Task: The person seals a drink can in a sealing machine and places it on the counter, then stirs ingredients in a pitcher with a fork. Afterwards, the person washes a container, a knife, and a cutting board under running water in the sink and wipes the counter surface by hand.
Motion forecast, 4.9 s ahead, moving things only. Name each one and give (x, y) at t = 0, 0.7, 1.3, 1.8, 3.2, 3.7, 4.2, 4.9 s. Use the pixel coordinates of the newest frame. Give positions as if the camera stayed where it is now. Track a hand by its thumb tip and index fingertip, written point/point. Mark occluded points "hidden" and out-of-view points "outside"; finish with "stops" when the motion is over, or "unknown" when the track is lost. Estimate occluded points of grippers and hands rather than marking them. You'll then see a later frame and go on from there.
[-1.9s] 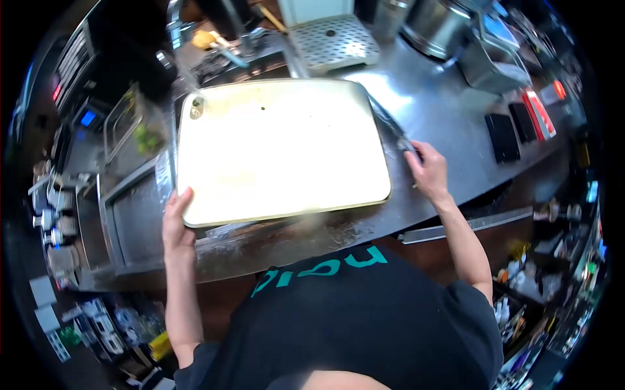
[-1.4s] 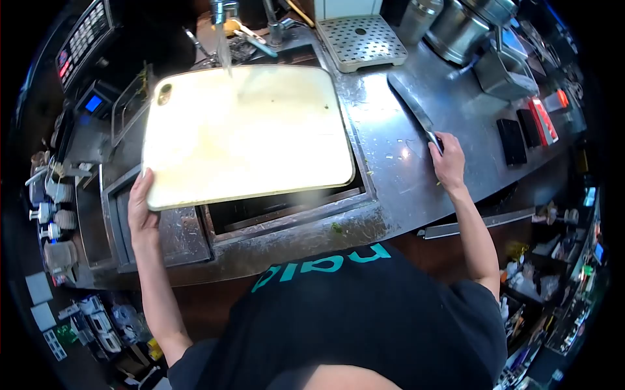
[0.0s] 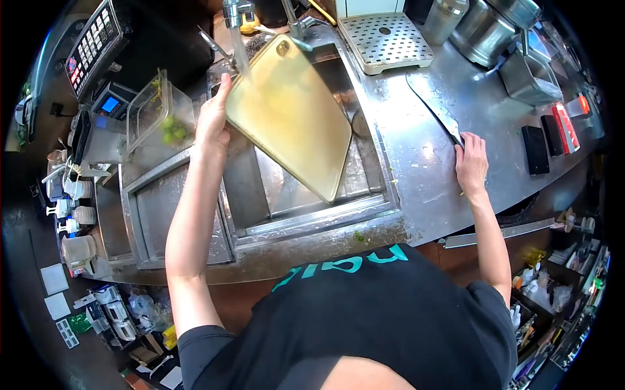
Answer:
pale yellow cutting board: (289, 117) (278, 136) (257, 159) (255, 161) (247, 153) (256, 157) (263, 161) (248, 211)
steel kitchen knife: (439, 114) (423, 112) (279, 114) (288, 130) hidden hidden hidden hidden
left hand: (228, 78)/(243, 90) (213, 150)/(224, 149) (201, 180)/(208, 178) (207, 187)/(212, 186) (215, 188)/(217, 179) unknown
right hand: (460, 145)/(463, 134) (451, 146)/(453, 133) (305, 131)/(302, 116) (296, 131)/(295, 140) unknown

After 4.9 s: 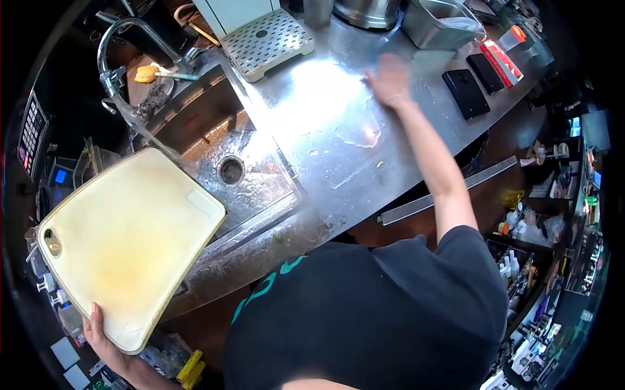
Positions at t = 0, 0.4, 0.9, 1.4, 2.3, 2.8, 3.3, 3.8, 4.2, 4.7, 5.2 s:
pale yellow cutting board: (127, 244) (110, 254) (117, 246) (120, 238) (128, 241) (128, 254) (116, 266) (135, 261) (124, 274) (121, 254) (207, 165)
left hand: (92, 303)/(94, 293) (78, 319)/(79, 306) (75, 298)/(76, 288) (78, 281)/(77, 273) (88, 291)/(91, 284) (92, 327)/(92, 317) (105, 361)/(92, 344) (109, 365)/(96, 348) (110, 364)/(94, 347) (100, 353)/(89, 335) (140, 316)/(112, 280)
right hand: (364, 76)/(383, 58) (260, 162)/(255, 132) (264, 184)/(270, 145) (270, 245)/(250, 206) (236, 224)/(226, 192) (390, 114)/(415, 92) (227, 179)/(227, 136) (352, 64)/(359, 49) (233, 177)/(231, 146) (264, 200)/(261, 178) (254, 207)/(255, 197)

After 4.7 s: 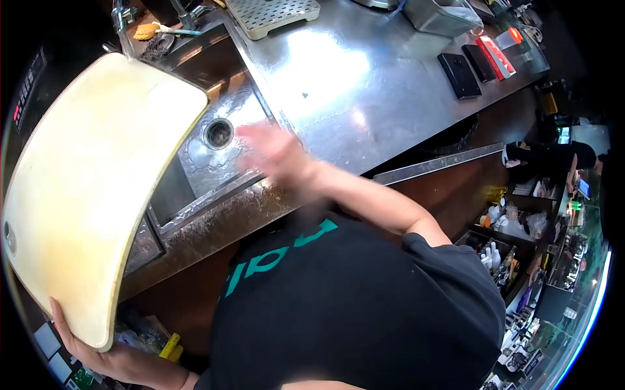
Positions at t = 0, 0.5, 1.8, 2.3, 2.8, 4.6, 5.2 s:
pale yellow cutting board: (98, 185) (226, 56) (296, 87) (296, 87) (296, 87) hidden hidden
left hand: (63, 315)/(54, 294) (103, 231)/(81, 195) (163, 197)/(163, 191) unknown
right hand: (259, 142)/(259, 119) (245, 158)/(246, 149) (184, 45)/(192, 39) unknown

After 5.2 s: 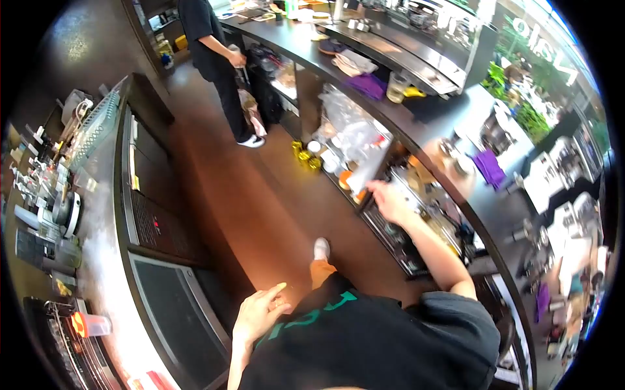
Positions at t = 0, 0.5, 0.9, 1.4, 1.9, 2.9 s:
purple cloth: (367, 86) (356, 73) (278, 64) (297, 65) (331, 36) (278, 21)
left hand: (290, 305)/(284, 284) (267, 141)/(271, 139) (274, 70)/(292, 71) (297, 72)/(302, 78) (344, 60)/(354, 68) (196, 80)/(198, 84)
right hand: (375, 193)/(371, 191) (361, 78)/(360, 72) (293, 66)/(292, 63) (290, 92)/(290, 88) (334, 47)/(342, 44) (223, 72)/(223, 73)

